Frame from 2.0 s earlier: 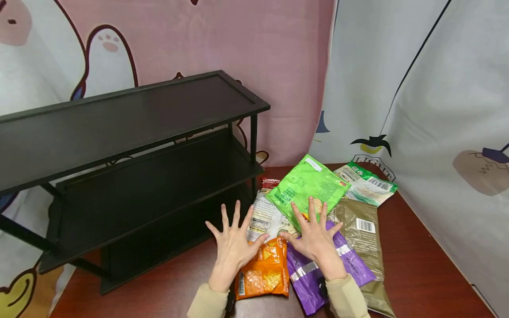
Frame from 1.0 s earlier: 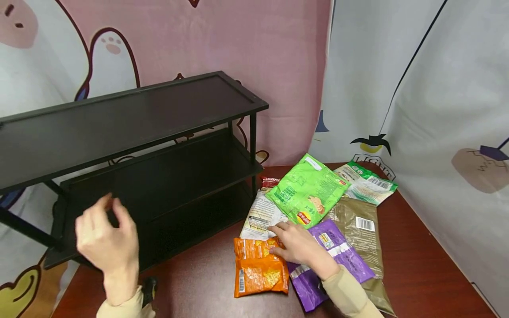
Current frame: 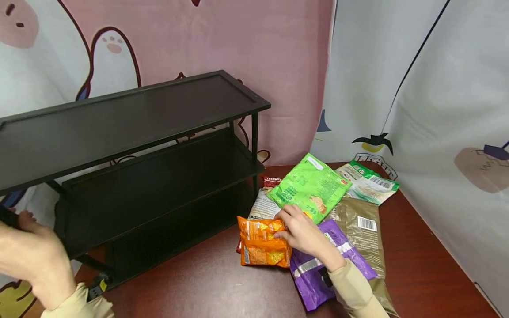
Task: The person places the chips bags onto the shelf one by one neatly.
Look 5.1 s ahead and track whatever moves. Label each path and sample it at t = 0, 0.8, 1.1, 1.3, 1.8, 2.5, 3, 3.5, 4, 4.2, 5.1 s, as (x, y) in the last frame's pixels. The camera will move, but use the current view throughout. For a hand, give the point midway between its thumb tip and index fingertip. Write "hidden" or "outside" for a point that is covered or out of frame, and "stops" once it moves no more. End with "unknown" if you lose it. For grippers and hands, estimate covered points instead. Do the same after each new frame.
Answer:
orange corn chips bag: (265, 241) (282, 235) (287, 237) (286, 237) (288, 234) (287, 204) (280, 160) (230, 110) (182, 110) (175, 109) (117, 117)
right hand: (281, 230) (302, 218) (310, 224) (293, 232) (293, 244) (300, 209) (303, 166) (255, 112) (197, 111) (192, 118) (142, 140)

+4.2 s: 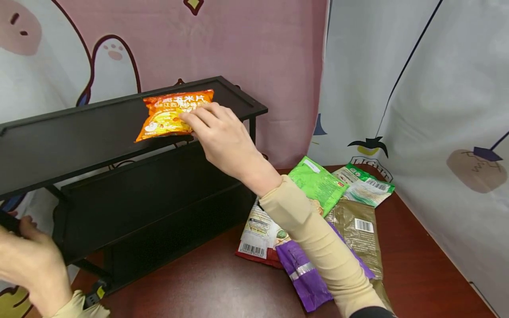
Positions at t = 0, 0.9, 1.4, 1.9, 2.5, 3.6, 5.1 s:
orange corn chips bag: (175, 114) (117, 122) (57, 139) (45, 136) stops
purple Krax chips bag: (318, 267) (318, 267) (318, 267) (318, 267) (318, 267) (320, 263) (295, 204)
right hand: (192, 122) (144, 143) (93, 165) (96, 170) (214, 183) (310, 245) (311, 189)

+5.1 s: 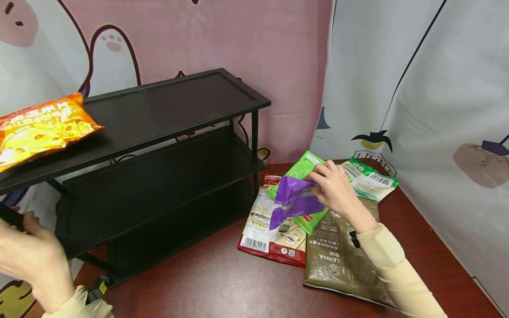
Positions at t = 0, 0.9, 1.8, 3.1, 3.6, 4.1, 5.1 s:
purple Krax chips bag: (298, 200) (306, 199) (303, 210) (303, 216) (298, 219) (296, 220) (313, 159)
right hand: (314, 184) (320, 202) (317, 204) (304, 193) (312, 194) (303, 192) (347, 138)

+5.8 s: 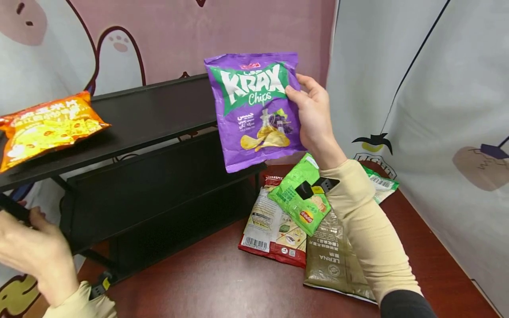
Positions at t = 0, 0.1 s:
left hand: (20, 202) (54, 202)

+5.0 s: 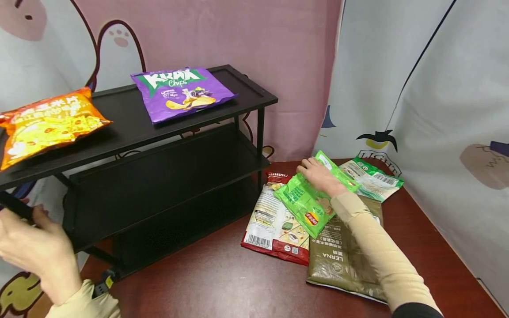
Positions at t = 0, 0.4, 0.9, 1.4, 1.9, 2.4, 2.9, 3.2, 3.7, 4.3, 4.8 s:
green Lay's chips bag: (315, 192) (319, 192) (328, 180) (334, 169) (331, 194) (327, 223) (325, 226) (325, 226) (311, 223) (306, 221) (311, 202)
left hand: (29, 204) (29, 204) (25, 200) (23, 199) stops
right hand: (308, 175) (314, 174) (329, 161) (344, 154) (336, 191) (328, 227) (319, 221) (312, 207) (320, 199) (322, 203) (334, 179)

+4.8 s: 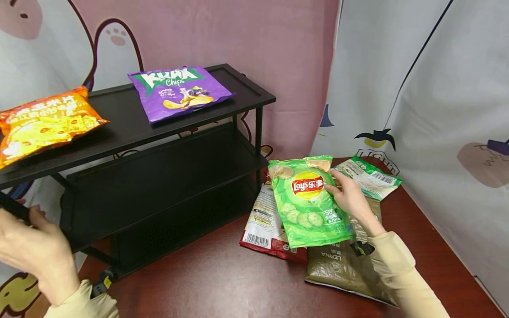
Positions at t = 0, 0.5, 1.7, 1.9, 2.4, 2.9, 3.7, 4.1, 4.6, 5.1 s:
green Lay's chips bag: (309, 201) (301, 193) (218, 178) (212, 176) (201, 180) (198, 180) (190, 179) (169, 183) (156, 182) (153, 182)
right hand: (332, 178) (325, 170) (238, 158) (230, 154) (220, 155) (221, 160) (213, 198) (191, 201) (178, 206) (182, 207)

